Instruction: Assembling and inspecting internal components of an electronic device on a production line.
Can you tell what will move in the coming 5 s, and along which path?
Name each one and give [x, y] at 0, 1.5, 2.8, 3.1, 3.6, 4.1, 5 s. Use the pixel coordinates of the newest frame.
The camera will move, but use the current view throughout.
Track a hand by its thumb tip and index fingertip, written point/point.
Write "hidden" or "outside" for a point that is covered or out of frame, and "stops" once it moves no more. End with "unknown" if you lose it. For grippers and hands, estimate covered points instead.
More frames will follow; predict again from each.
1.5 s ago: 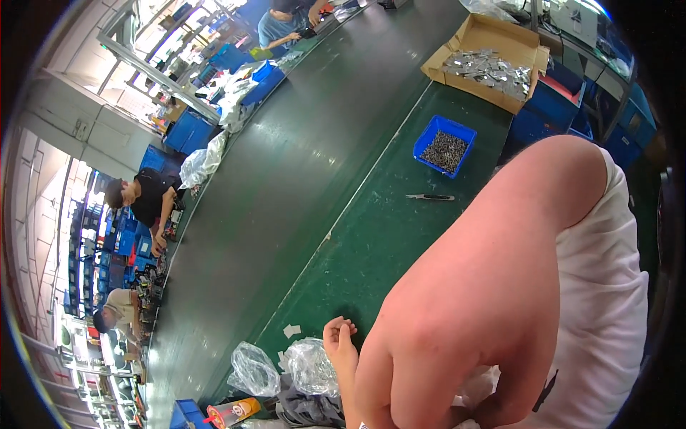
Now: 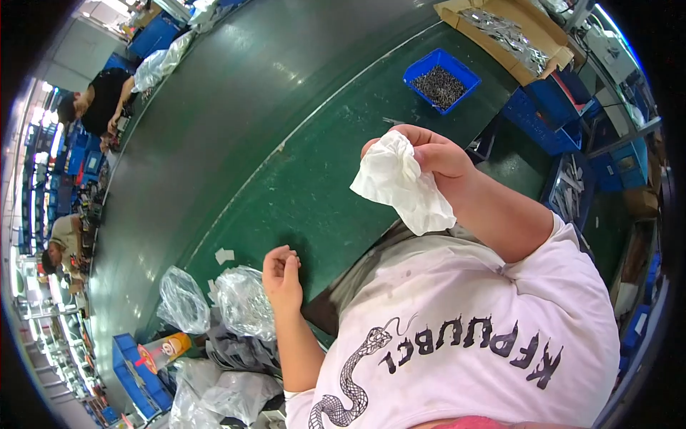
crumpled white tissue: [401, 182] [337, 248] [362, 230] [367, 249] [401, 267] [469, 303] [450, 366]
left hand: [289, 256]/[287, 247] [336, 256]/[330, 247] [348, 256]/[344, 251] [345, 248]/[343, 246] [339, 257]/[338, 253] stops
right hand: [418, 158]/[384, 143] [353, 249]/[339, 236] [376, 236]/[357, 225] [376, 251]/[358, 242] [487, 358]/[477, 366] [493, 345]/[483, 364] [490, 322]/[480, 323]

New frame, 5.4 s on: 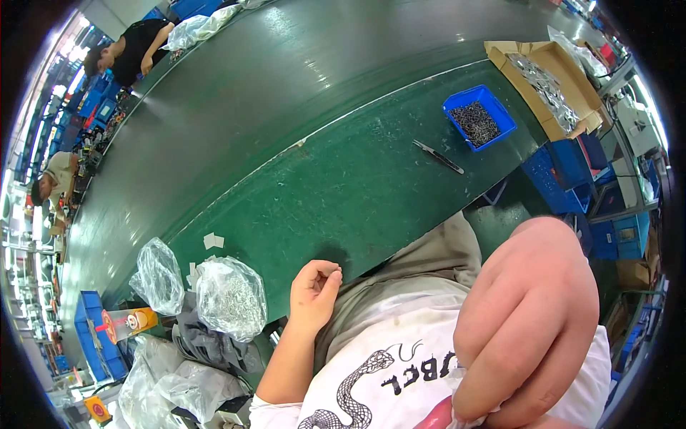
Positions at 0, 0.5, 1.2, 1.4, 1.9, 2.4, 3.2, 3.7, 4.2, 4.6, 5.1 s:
crumpled white tissue: [461, 413] [478, 419] hidden hidden hidden [529, 364] [381, 198] [402, 183] [388, 196] [380, 219] [544, 141]
right hand: [512, 387]/[512, 381] [499, 405]/[481, 416] [505, 411]/[492, 406] [501, 411]/[488, 404] [498, 409]/[486, 402] [530, 412]/[510, 394] [404, 188]/[393, 180] [424, 174]/[385, 149] [407, 202]/[378, 165] [385, 224]/[385, 218] [539, 145]/[541, 138]

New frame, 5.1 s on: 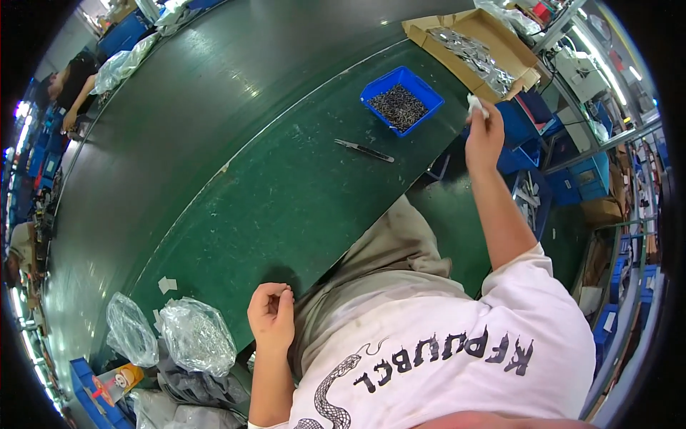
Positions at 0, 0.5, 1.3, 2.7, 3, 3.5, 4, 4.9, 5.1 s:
crumpled white tissue: [476, 106] [461, 91] hidden hidden hidden hidden hidden hidden hidden
left hand: [286, 290]/[285, 288] [295, 280]/[292, 277] [299, 278]/[296, 275] [302, 278]/[299, 276] [300, 281]/[297, 279] [320, 304]/[308, 251] [280, 345]/[276, 343] [292, 316]/[289, 312] [300, 311]/[298, 307]
right hand: [471, 112]/[472, 104] [452, 94]/[455, 87] [444, 93]/[440, 79] [441, 93]/[441, 86] [446, 93]/[447, 87] [322, 301]/[299, 303] [298, 266]/[274, 247] [306, 277]/[296, 272] [304, 278]/[296, 273]

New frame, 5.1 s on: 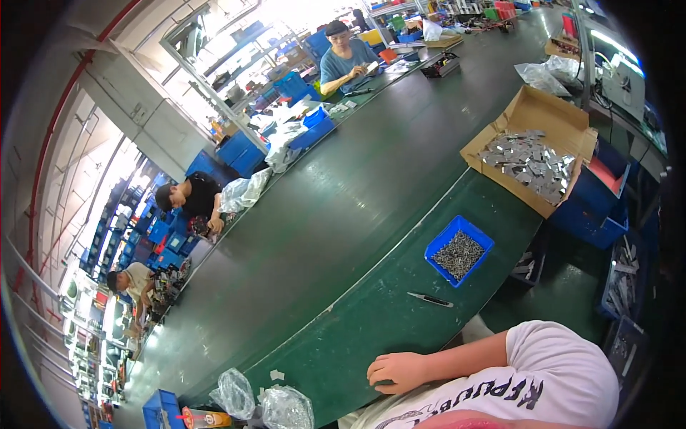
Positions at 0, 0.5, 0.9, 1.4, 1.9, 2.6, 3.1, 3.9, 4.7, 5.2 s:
left hand: [378, 411]/[378, 409] [371, 417]/[373, 414] outside [368, 385]/[366, 382] [371, 379]/[369, 377] stops
right hand: [379, 389]/[375, 385] [381, 387]/[381, 386] [379, 386]/[379, 384] [381, 382]/[381, 379] [371, 377]/[366, 365] [462, 252]/[461, 248] [443, 251]/[449, 249] [400, 342]/[408, 343] stops

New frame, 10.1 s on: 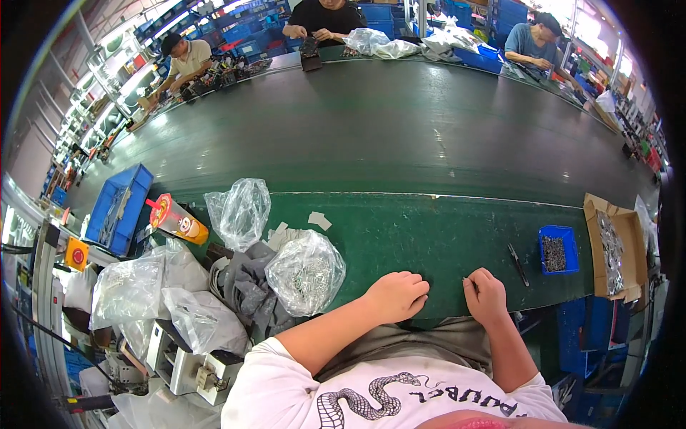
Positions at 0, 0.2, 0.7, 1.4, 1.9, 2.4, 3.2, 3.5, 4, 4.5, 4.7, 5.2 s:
small dark metal screw: [467, 280] [467, 280] [407, 216] [400, 235] [395, 249] [399, 250] [396, 247] [393, 245] [394, 243] stops
left hand: [424, 299]/[420, 294] [423, 298]/[419, 293] [396, 248]/[397, 251] [394, 251]/[397, 257] [397, 253]/[394, 249] [398, 253]/[396, 253] [393, 250]/[394, 249] [389, 247]/[390, 248] [391, 245]/[393, 247] [393, 244]/[396, 247] [395, 245]/[397, 244] [399, 248]/[398, 247]
right hand: [467, 282]/[470, 283] [467, 282]/[470, 283] [414, 216]/[413, 225] [398, 249]/[401, 257] [398, 248]/[401, 256] [400, 249]/[402, 255] [398, 249]/[401, 251] [397, 249]/[398, 249] [398, 247]/[399, 245] [400, 246]/[401, 245] stops

